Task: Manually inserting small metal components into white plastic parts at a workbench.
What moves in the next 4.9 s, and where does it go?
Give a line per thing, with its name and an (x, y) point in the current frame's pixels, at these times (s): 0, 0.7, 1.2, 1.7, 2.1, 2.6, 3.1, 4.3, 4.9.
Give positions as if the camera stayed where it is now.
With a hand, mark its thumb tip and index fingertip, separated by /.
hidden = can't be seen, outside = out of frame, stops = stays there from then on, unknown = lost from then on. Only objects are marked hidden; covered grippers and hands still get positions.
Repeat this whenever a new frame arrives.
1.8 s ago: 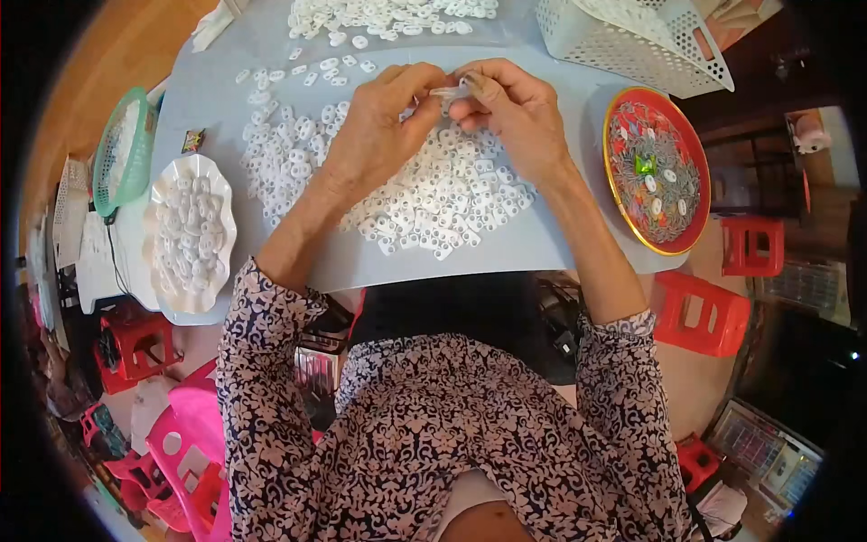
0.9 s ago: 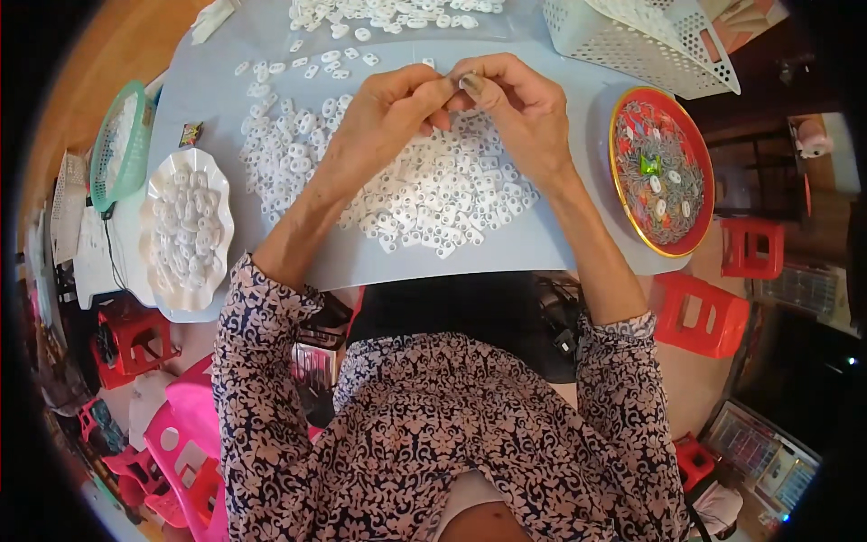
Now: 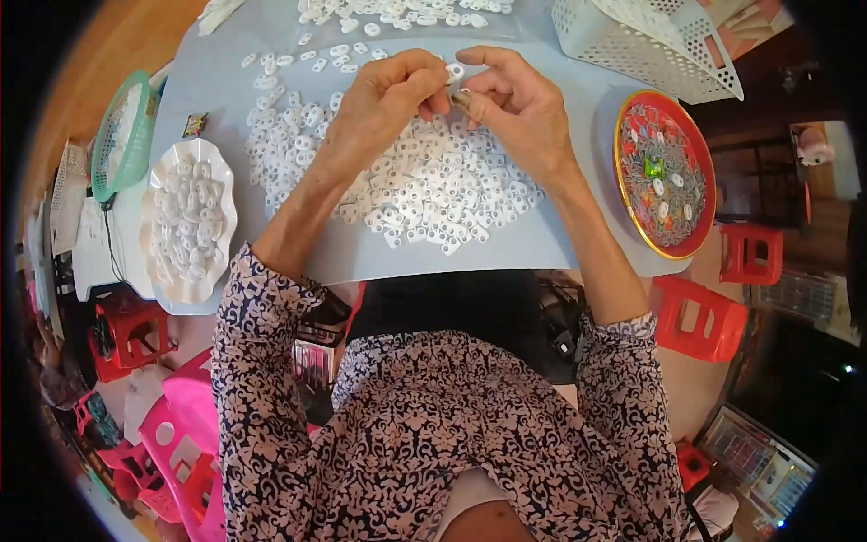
left hand: (439, 72)/(450, 89) (439, 79)/(443, 102) (441, 82)/(446, 108) (445, 90)/(436, 113) (439, 80)/(434, 106) (440, 80)/(444, 99) (440, 80)/(448, 96) (444, 87)/(444, 112) (443, 77)/(447, 92)
right hand: (466, 97)/(464, 61) (464, 108)/(455, 70) (465, 105)/(457, 71) (466, 102)/(456, 75) (458, 111)/(454, 73) (452, 111)/(449, 74) (464, 99)/(457, 74) (476, 79)/(463, 80) (470, 89)/(462, 85)

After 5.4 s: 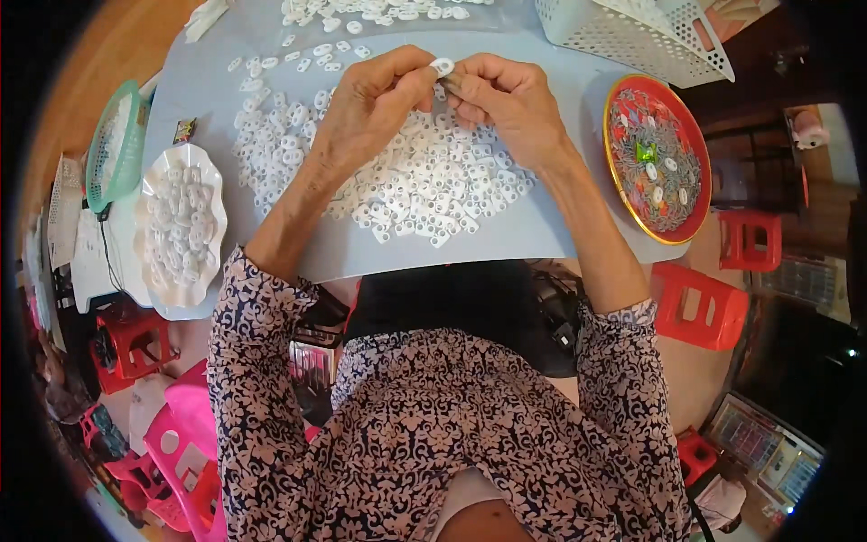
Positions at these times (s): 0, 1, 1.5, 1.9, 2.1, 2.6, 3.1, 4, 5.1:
white oval plastic part: (440, 68) (413, 54) (325, 31) (475, 293) (479, 278) (442, 293) (399, 227) (376, 195) (476, 91)
left hand: (426, 71)/(435, 80) (395, 64)/(406, 84) (308, 31)/(324, 57) (445, 272)/(456, 272) (462, 291)/(468, 288) (428, 293)/(435, 288) (384, 219)/(392, 226) (372, 196)/(382, 214) (458, 91)/(459, 118)
right hand: (452, 81)/(442, 85) (445, 141)/(441, 131) (528, 162)/(529, 155) (554, 170)/(552, 166) (559, 175)/(555, 168) (501, 227)/(497, 216) (436, 214)/(424, 201) (481, 219)/(483, 207) (669, 137)/(670, 136)

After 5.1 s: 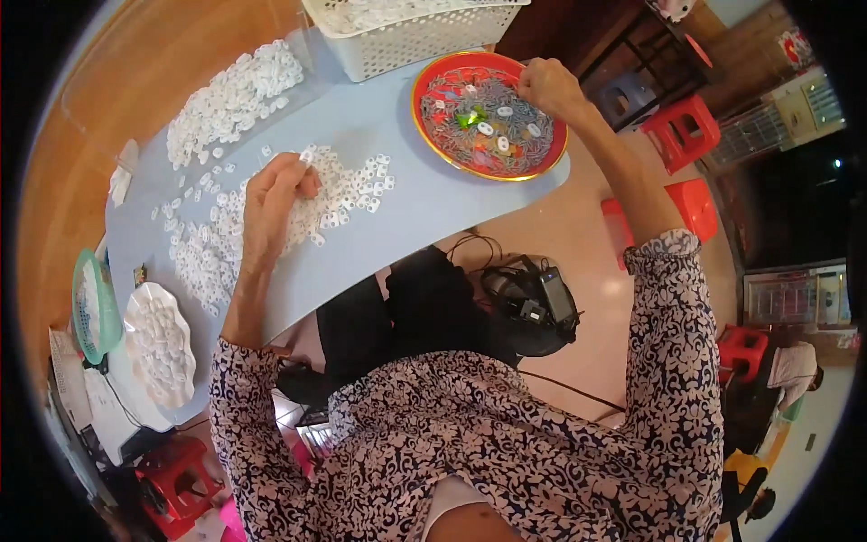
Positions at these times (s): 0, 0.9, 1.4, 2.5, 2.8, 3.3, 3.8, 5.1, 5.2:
white oval plastic part: (308, 159) (304, 152) (300, 154) (287, 150) (285, 146) (274, 153) (289, 161) (288, 170) (295, 164)
small tangle of metal wire springs: hidden (325, 158) (313, 156) (301, 160) (294, 159) (303, 161) hidden hidden hidden
left hand: (294, 166)/(306, 185) (295, 160)/(312, 175) (294, 163)/(312, 177) (282, 158)/(303, 171) (278, 157)/(299, 166) (272, 160)/(293, 170) (276, 172)/(290, 189) (277, 176)/(288, 196) (277, 177)/(288, 196)
right hand: (520, 88)/(522, 88) (344, 159)/(338, 154) (329, 154)/(323, 149) (318, 160)/(315, 151) (300, 160)/(304, 152) (321, 160)/(324, 155) (414, 72)/(416, 69) (505, 78)/(503, 70) (519, 86)/(518, 80)

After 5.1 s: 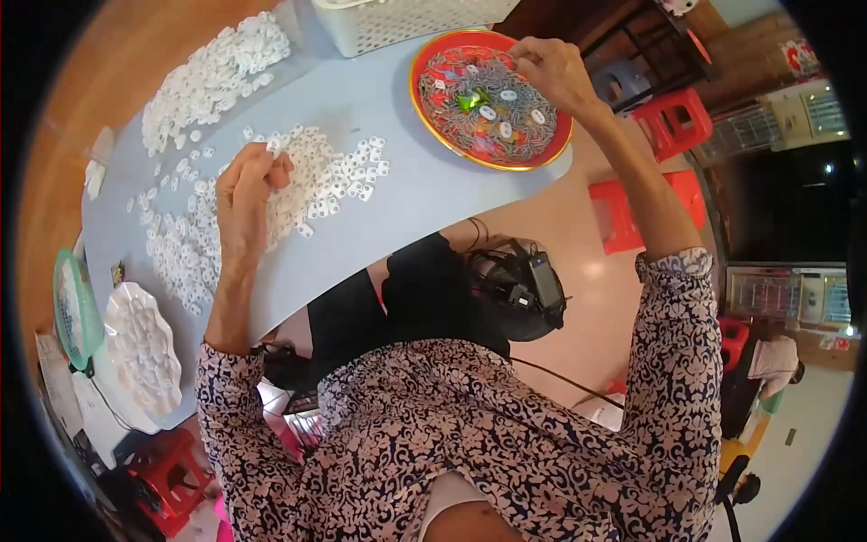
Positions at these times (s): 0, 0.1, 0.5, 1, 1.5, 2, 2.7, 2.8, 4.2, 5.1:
white oval plastic part: (275, 148) (283, 141) (281, 142) (288, 138) (230, 124) (247, 127) (260, 131) (260, 133) (212, 124) (214, 127)
left hand: (262, 155)/(275, 177) (263, 155)/(274, 177) (267, 156)/(283, 169) (278, 151)/(295, 160) (224, 137)/(244, 151) (232, 139)/(248, 145) (249, 142)/(264, 141) (251, 142)/(265, 143) (216, 130)/(231, 139) (212, 132)/(229, 143)
right hand: (515, 56)/(512, 46) (529, 64)/(527, 59) (432, 90)/(431, 82) (374, 122)/(383, 118) (365, 113)/(369, 110) (264, 106)/(267, 115) (268, 123)/(264, 127) (267, 123)/(263, 127) (283, 82)/(281, 91) (286, 114)/(283, 109)

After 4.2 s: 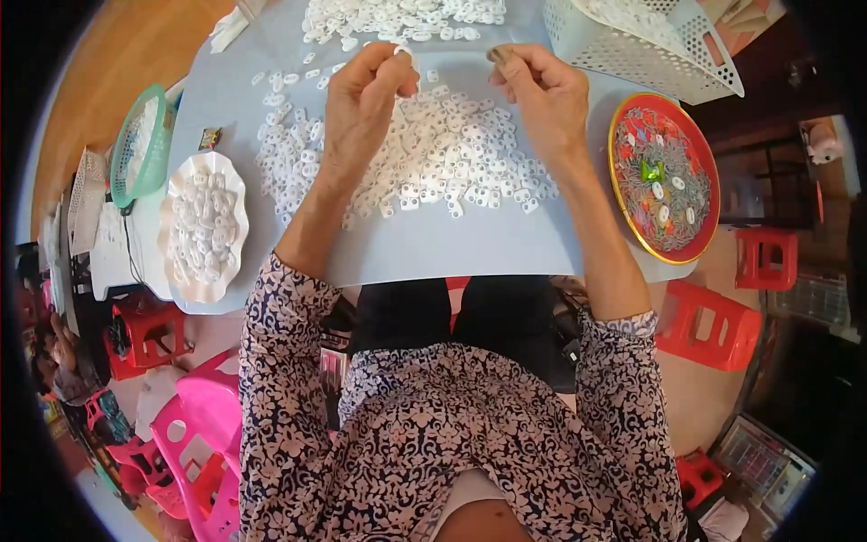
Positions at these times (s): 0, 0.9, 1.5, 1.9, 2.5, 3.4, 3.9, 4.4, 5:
white oval plastic part: (402, 53) (404, 57) (407, 64) (423, 71) (437, 81) hidden hidden hidden hidden
left hand: (406, 62)/(414, 78) (402, 61)/(411, 82) (408, 68)/(419, 88) (419, 75)/(429, 93) (433, 87)/(438, 102) (433, 124)/(429, 124) (585, 330)/(559, 308) (586, 335)/(568, 330) (489, 205)/(506, 184)
right hand: (497, 58)/(487, 63) (476, 85)/(473, 78) (477, 91)/(474, 84) (494, 74)/(491, 71) (526, 153)/(527, 147) (519, 144)/(531, 150) (536, 140)/(538, 135) (538, 144)/(543, 132) (548, 137)/(551, 126)

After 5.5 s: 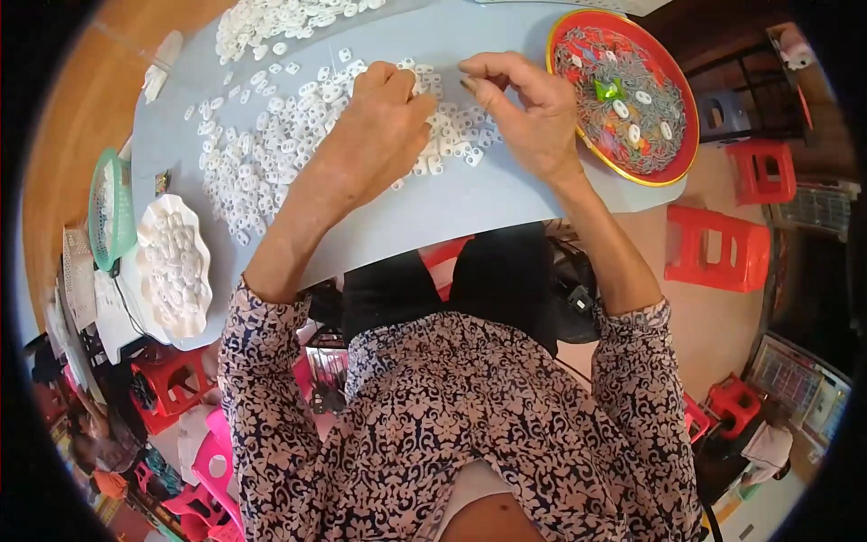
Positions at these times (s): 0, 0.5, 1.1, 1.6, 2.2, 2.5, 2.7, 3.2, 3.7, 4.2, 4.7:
white oval plastic part: hidden (438, 107) (439, 91) (442, 95) (439, 91) (437, 89) (442, 95) stops
left hand: (416, 129)/(430, 108) (427, 117)/(430, 102) (431, 95)/(444, 107) (431, 101)/(443, 112) (431, 88)/(444, 125) (429, 89)/(443, 117) (429, 88)/(444, 113) (436, 93)/(446, 115) (438, 100)/(444, 122) stops
right hand: (475, 84)/(470, 64) (464, 97)/(458, 79) (459, 98)/(450, 87) (458, 100)/(448, 86) (457, 99)/(449, 87) (458, 97)/(449, 85) (462, 92)/(450, 81) (462, 88)/(456, 79) (463, 87)/(457, 70) stops

